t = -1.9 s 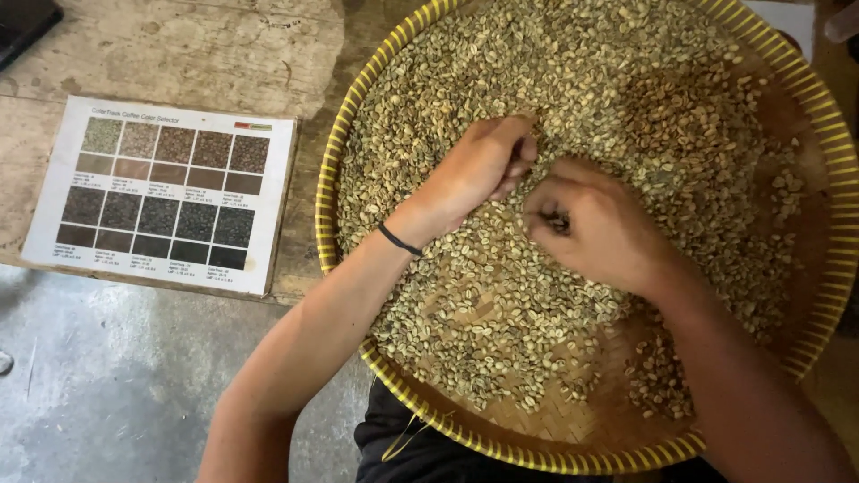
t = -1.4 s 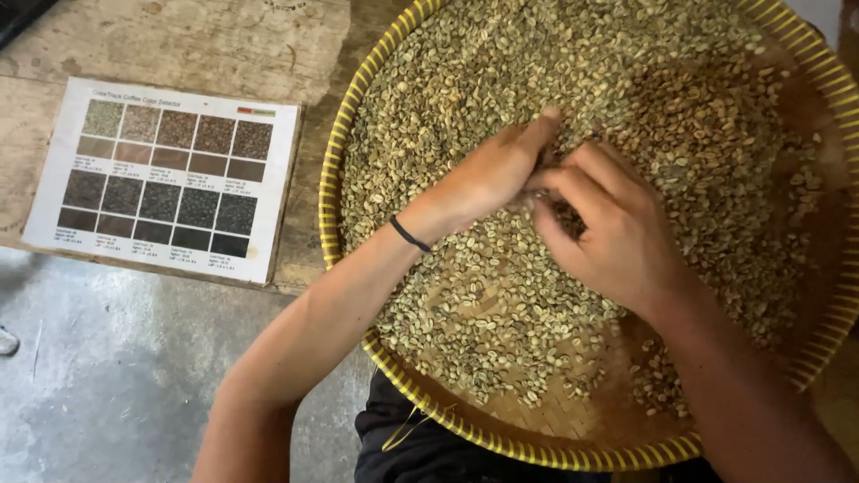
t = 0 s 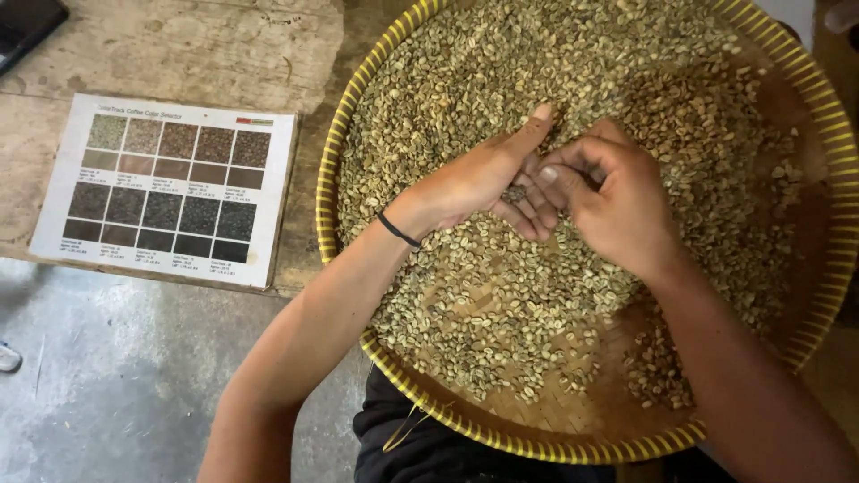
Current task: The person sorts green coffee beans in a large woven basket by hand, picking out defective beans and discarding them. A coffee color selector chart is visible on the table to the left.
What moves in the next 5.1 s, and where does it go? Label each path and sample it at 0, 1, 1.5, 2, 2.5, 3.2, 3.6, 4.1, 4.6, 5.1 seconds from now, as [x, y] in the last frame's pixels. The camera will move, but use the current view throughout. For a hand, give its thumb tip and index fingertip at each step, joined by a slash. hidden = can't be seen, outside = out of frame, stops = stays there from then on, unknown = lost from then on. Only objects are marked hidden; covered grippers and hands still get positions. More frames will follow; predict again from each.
small handful of dark defective coffee beans: [515, 193] hidden hidden [513, 174] hidden hidden hidden [508, 164] [504, 184] hidden
left hand: [547, 114]/[563, 210] [494, 73]/[480, 138] [509, 84]/[499, 146] [537, 108]/[540, 191] [537, 113]/[521, 177] [505, 84]/[486, 146] [509, 87]/[496, 149] [522, 101]/[533, 176] [532, 110]/[548, 194] [487, 64]/[475, 116]
right hand: [555, 174]/[557, 179] [459, 278]/[452, 264] [491, 243]/[478, 236] [544, 169]/[558, 167] [543, 161]/[546, 155] [443, 256]/[441, 243] [455, 247]/[458, 242] [535, 168]/[554, 161] [533, 164]/[550, 156] [435, 380]/[410, 384]

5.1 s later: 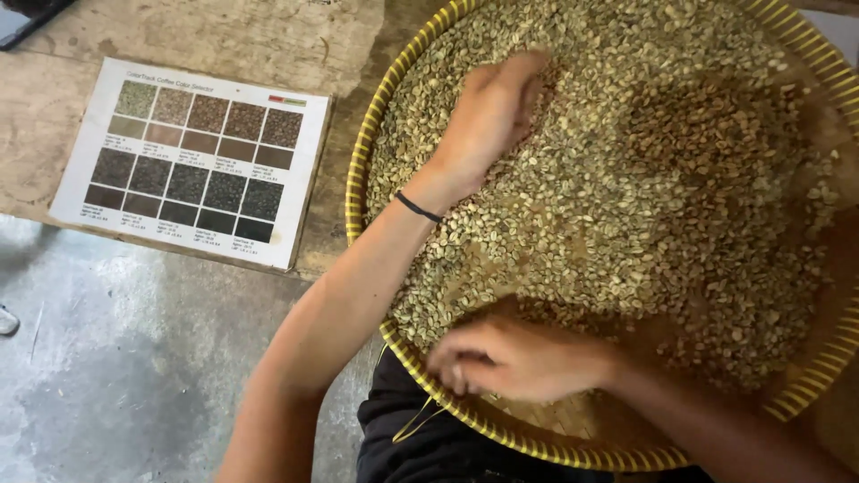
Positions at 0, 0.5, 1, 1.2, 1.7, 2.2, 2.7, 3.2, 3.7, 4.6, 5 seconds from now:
left hand: [541, 57]/[524, 109] [493, 19]/[479, 79] [505, 33]/[490, 85] [513, 42]/[504, 90] [517, 41]/[505, 100] [517, 41]/[506, 98] [549, 71]/[546, 123] [575, 111]/[561, 165] [562, 95]/[546, 145] [576, 105]/[555, 157] [593, 115]/[573, 170]
right hand: [457, 372]/[430, 374] [571, 162]/[557, 123] [689, 113]/[680, 104] [598, 155]/[589, 142] [492, 194]/[499, 177] [488, 195]/[495, 186] [564, 157]/[576, 157] [595, 173]/[594, 166] [588, 276]/[580, 275] [637, 312]/[630, 311] [614, 278]/[613, 285]

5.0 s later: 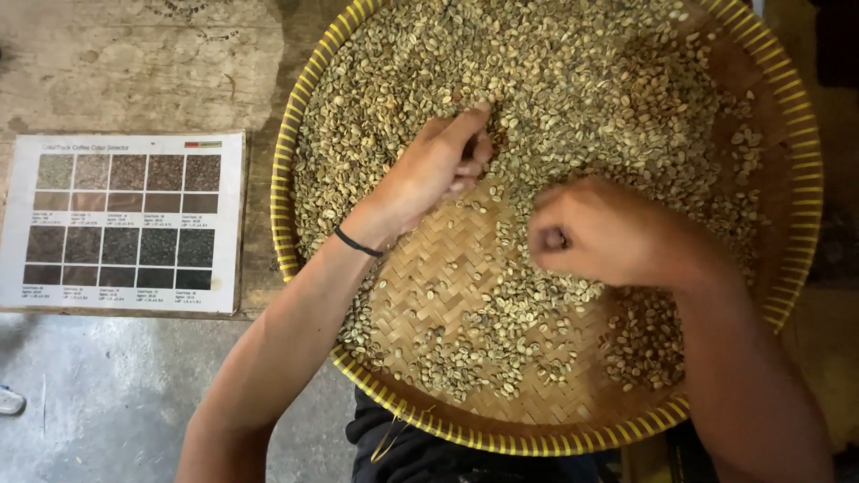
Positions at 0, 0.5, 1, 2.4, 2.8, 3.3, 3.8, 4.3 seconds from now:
small handful of dark defective coffee beans: hidden [491, 188] [480, 168] hidden hidden hidden hidden hidden
left hand: [485, 110]/[476, 169] [504, 114]/[538, 172] [474, 97]/[512, 144] [762, 329]/outside [673, 310]/[735, 277] [718, 233]/[753, 156] [567, 157]/[595, 97] [451, 263]/[470, 241]
right hand: [547, 265]/[549, 272] [519, 194]/[517, 190] [549, 119]/[529, 102] outside outside outside [653, 321]/[625, 322] [482, 352]/[456, 352]

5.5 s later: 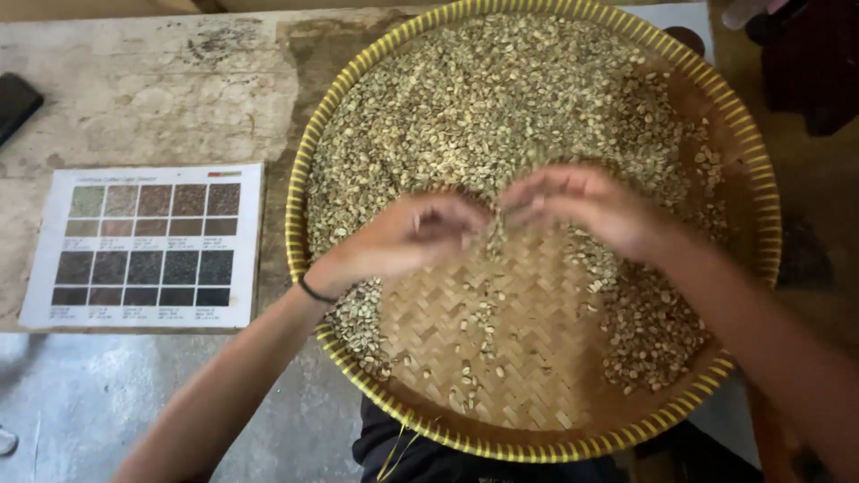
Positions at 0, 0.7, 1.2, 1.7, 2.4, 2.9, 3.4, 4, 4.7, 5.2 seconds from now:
left hand: [468, 242]/[491, 232] [339, 133]/[359, 123] [356, 111]/[372, 94] [403, 84]/[417, 70] [447, 169]/[474, 166] [463, 183]/[473, 178] [439, 139]/[467, 121] [438, 140]/[466, 119] [443, 156]/[454, 151] [440, 164]/[451, 163]
right hand: [538, 208]/[508, 203] [391, 354]/[374, 353] [369, 217]/[368, 162] [518, 120]/[513, 102] [579, 130]/[555, 119] [554, 150]/[536, 149] [504, 191]/[514, 131] [445, 323]/[416, 256] [511, 205]/[495, 201] [480, 188]/[481, 181]

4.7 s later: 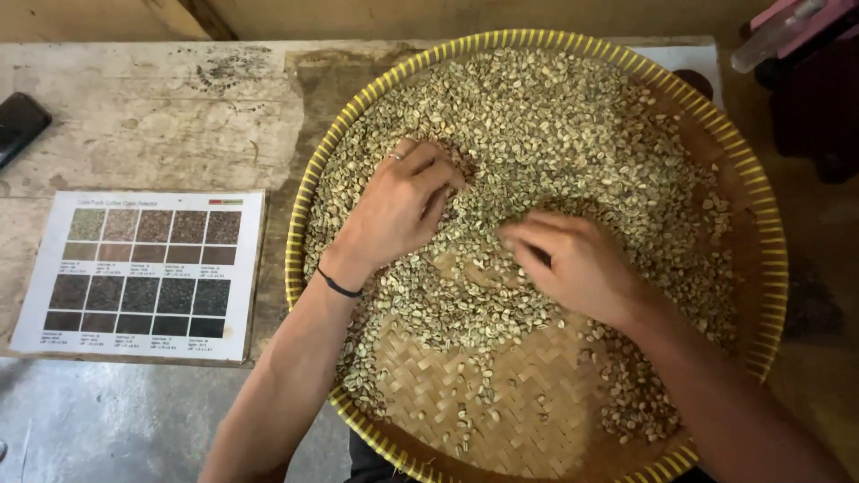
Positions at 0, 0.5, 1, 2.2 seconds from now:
left hand: [446, 195]/[457, 191] [443, 203]/[453, 203] [461, 225]/[469, 211] [469, 234]/[470, 227]
right hand: [513, 248]/[497, 243] [482, 228]/[484, 221] [497, 221]/[496, 217] [505, 225]/[503, 220]

